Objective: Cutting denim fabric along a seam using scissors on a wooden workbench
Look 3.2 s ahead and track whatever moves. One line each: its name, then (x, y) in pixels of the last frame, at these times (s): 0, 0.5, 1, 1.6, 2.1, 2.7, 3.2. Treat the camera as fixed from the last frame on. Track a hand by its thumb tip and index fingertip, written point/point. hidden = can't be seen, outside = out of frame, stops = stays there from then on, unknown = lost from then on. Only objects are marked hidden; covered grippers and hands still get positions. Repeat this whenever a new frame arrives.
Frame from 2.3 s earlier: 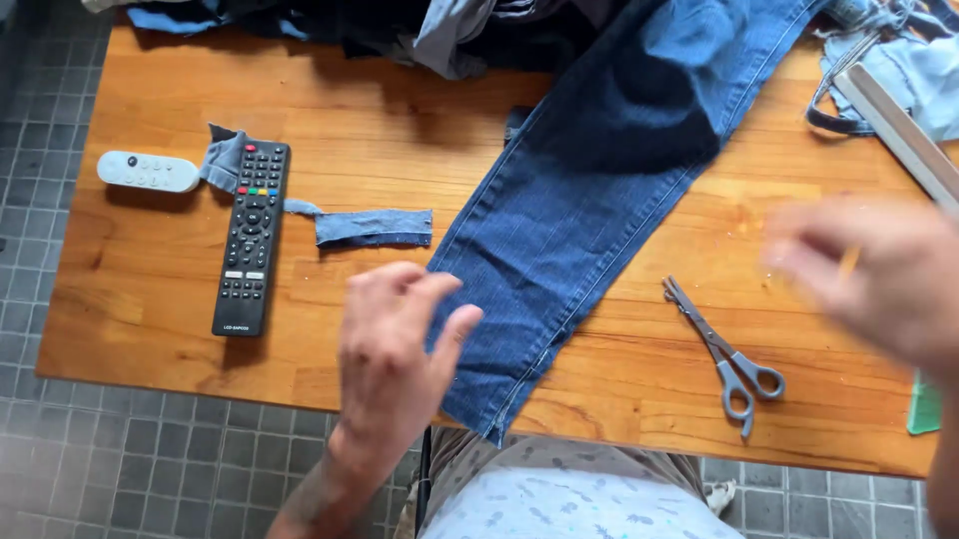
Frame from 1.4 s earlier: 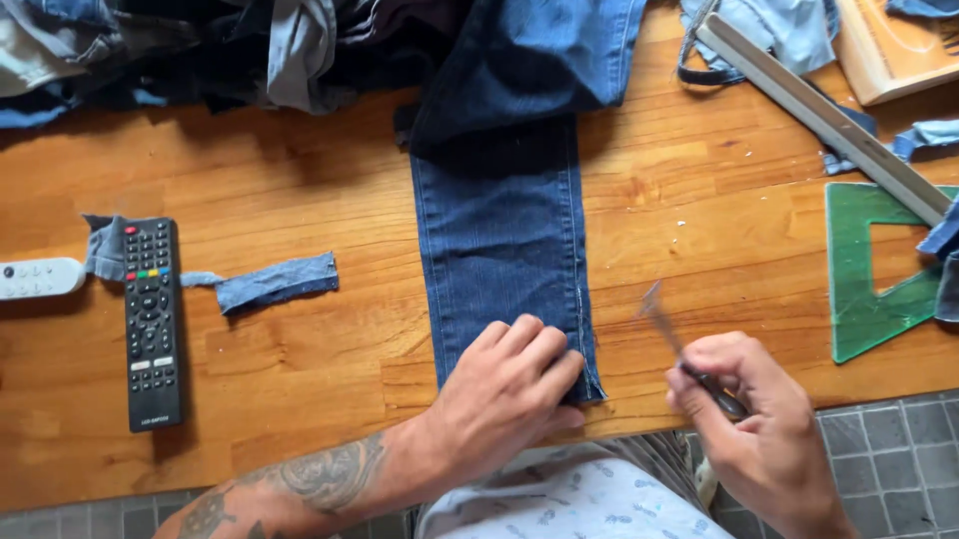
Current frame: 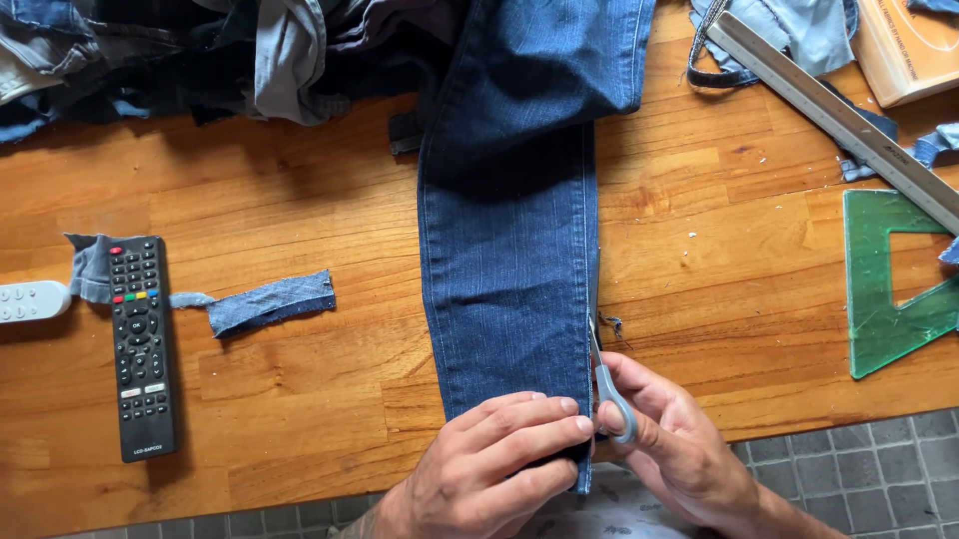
dark blue denim jeans leg: (509, 187) (521, 204) (533, 220) (573, 220) (589, 193) (589, 188) (578, 193)
gray-handled scissors: (599, 367) (606, 356) (602, 379) (643, 401) (658, 392) (664, 373) (637, 377)
right hand: (609, 415)/(569, 370) (632, 445)/(577, 385) (625, 471)/(569, 415) (653, 498)/(586, 411) (654, 483)/(597, 396) (667, 460)/(603, 400) (636, 463)/(593, 394)

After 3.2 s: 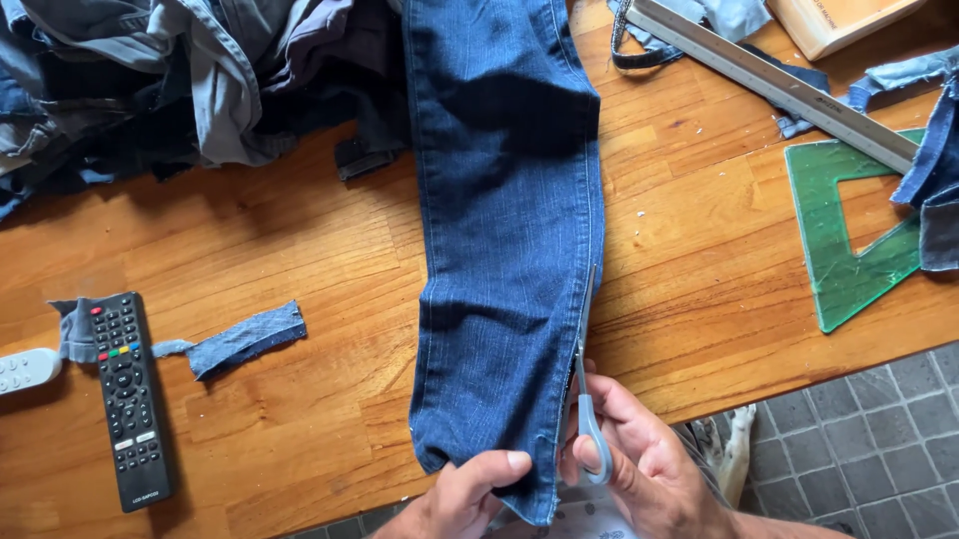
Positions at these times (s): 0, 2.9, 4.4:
dark blue denim jeans leg: (506, 195) (529, 183) (511, 199)
gray-handled scissors: (580, 367) (611, 337) (618, 314)
left hand: (523, 461)/(556, 465) (819, 467)/(749, 487) (488, 505)/(460, 521)
right hand: (593, 453)/(556, 389) (608, 426)/(577, 366) (662, 403)/(578, 344)

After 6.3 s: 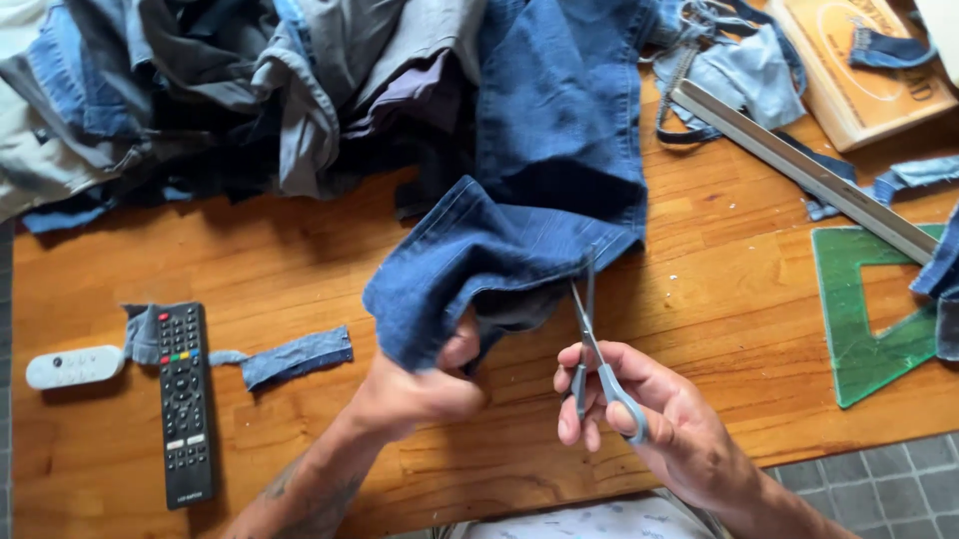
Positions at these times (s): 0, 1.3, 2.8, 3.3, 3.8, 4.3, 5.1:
dark blue denim jeans leg: (547, 195) (556, 158) (570, 188) (563, 187) (551, 174) (504, 181) (486, 105)
gray-handled scissors: (590, 347) (653, 311) (651, 257) (693, 223) (679, 274) (572, 236) (596, 215)
left hand: (475, 367)/(450, 358) (562, 273)/(580, 214) (588, 232)/(522, 199) (578, 356)/(572, 300) (507, 226)/(526, 209) (483, 236)/(492, 236) (394, 175)/(418, 180)
right hand: (618, 413)/(564, 358) (651, 377)/(647, 311) (643, 276)/(631, 256) (666, 271)/(680, 223) (590, 273)/(598, 263) (505, 249)/(508, 251) (584, 211)/(603, 176)

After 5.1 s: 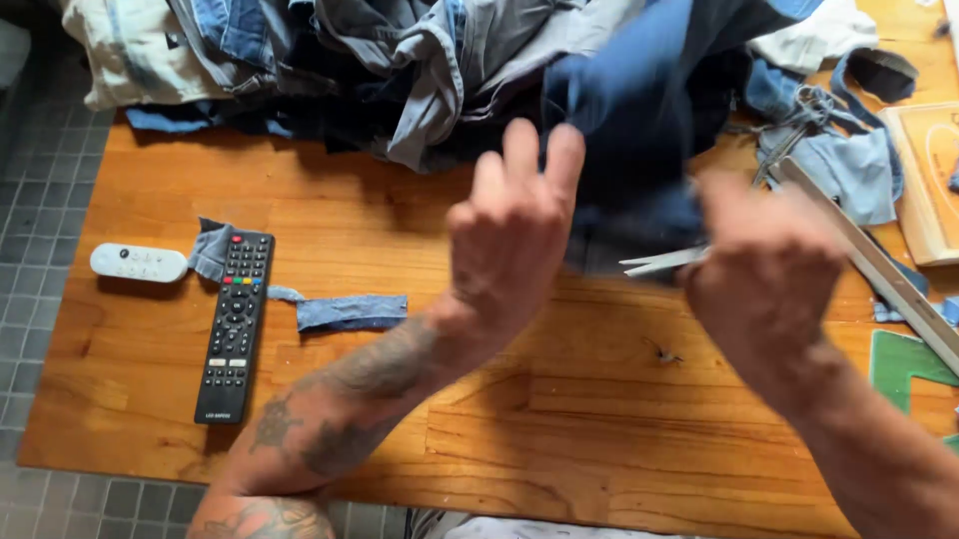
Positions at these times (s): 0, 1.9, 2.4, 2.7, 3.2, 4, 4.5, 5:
dark blue denim jeans leg: (637, 127) (629, 243) (632, 235) (632, 237) (638, 239) (645, 245) stops
gray-handled scissors: (697, 256) (644, 447) (631, 414) (631, 395) (639, 400) (646, 406) (648, 407) (655, 406)
left hand: (539, 167)/(558, 178) (601, 383)/(652, 388) (594, 344)/(638, 377) (612, 363)/(673, 406) (624, 381)/(684, 393) (605, 402)/(666, 422) (596, 411)/(629, 461) (602, 418)/(613, 501)
right hand: (688, 249)/(713, 222) outside/(619, 475) (640, 492)/(601, 438) (633, 466)/(600, 415) (645, 478)/(609, 422) (655, 487)/(614, 423) (651, 490)/(616, 422) (663, 490)/(621, 421)

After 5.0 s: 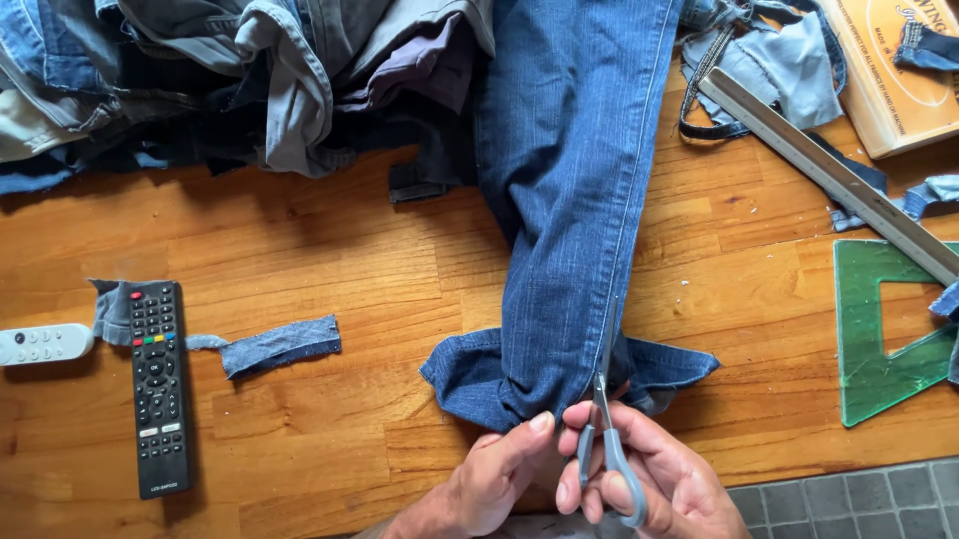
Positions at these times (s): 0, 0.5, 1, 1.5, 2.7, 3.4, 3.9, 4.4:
dark blue denim jeans leg: (569, 210) (574, 207) (581, 210) (577, 210) (576, 211) (578, 210) (582, 200) (594, 196)
gray-handled scissors: (601, 394) (607, 391) (614, 379) (625, 354) (661, 246) (678, 184) (694, 130) (712, 94)
left hand: (550, 416)/(573, 504) (547, 427)/(583, 451) (547, 437)/(589, 443) (547, 442)/(584, 416) (547, 448)/(586, 420) (544, 444)/(586, 416) (542, 440)/(579, 416) (541, 431)/(575, 415)
right hand: (616, 492)/(572, 413) (618, 483)/(579, 406) (622, 470)/(586, 393) (643, 445)/(591, 370) (677, 327)/(624, 273) (698, 249)/(635, 217) (706, 193)/(654, 163) (717, 162)/(673, 131)

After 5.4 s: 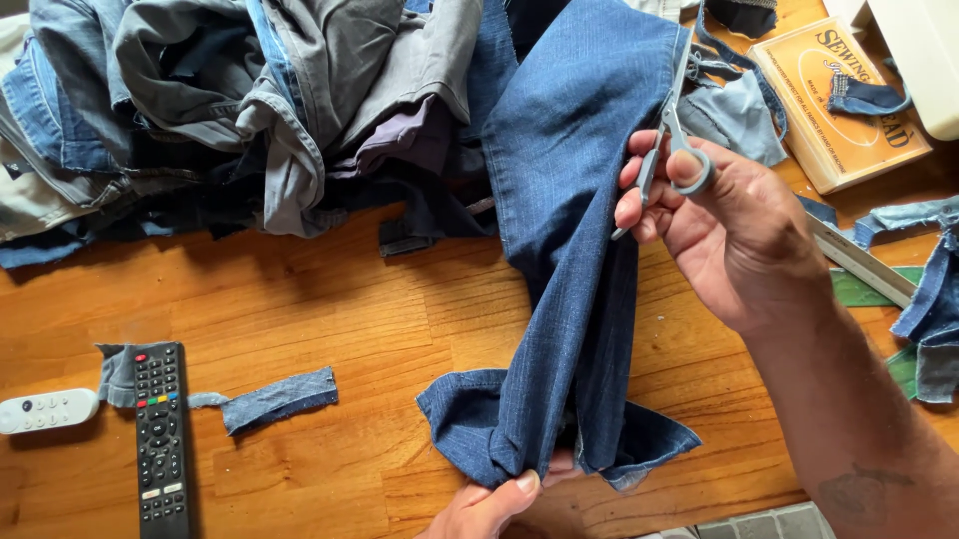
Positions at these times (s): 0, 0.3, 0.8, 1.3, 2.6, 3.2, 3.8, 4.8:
dark blue denim jeans leg: (569, 240) (566, 244) (556, 276) (537, 334) (556, 268) (543, 267) (553, 272) (560, 270)
gray-handled scissors: (670, 117) (676, 115) (648, 294) (600, 361) (608, 306) (596, 301) (607, 296) (626, 292)
right hand: (681, 165)/(633, 146) (709, 156)/(635, 149) (695, 391)/(610, 308) (621, 450)/(568, 367) (622, 379)/(580, 336) (593, 365)/(572, 326) (608, 357)/(576, 317) (637, 370)/(589, 319)

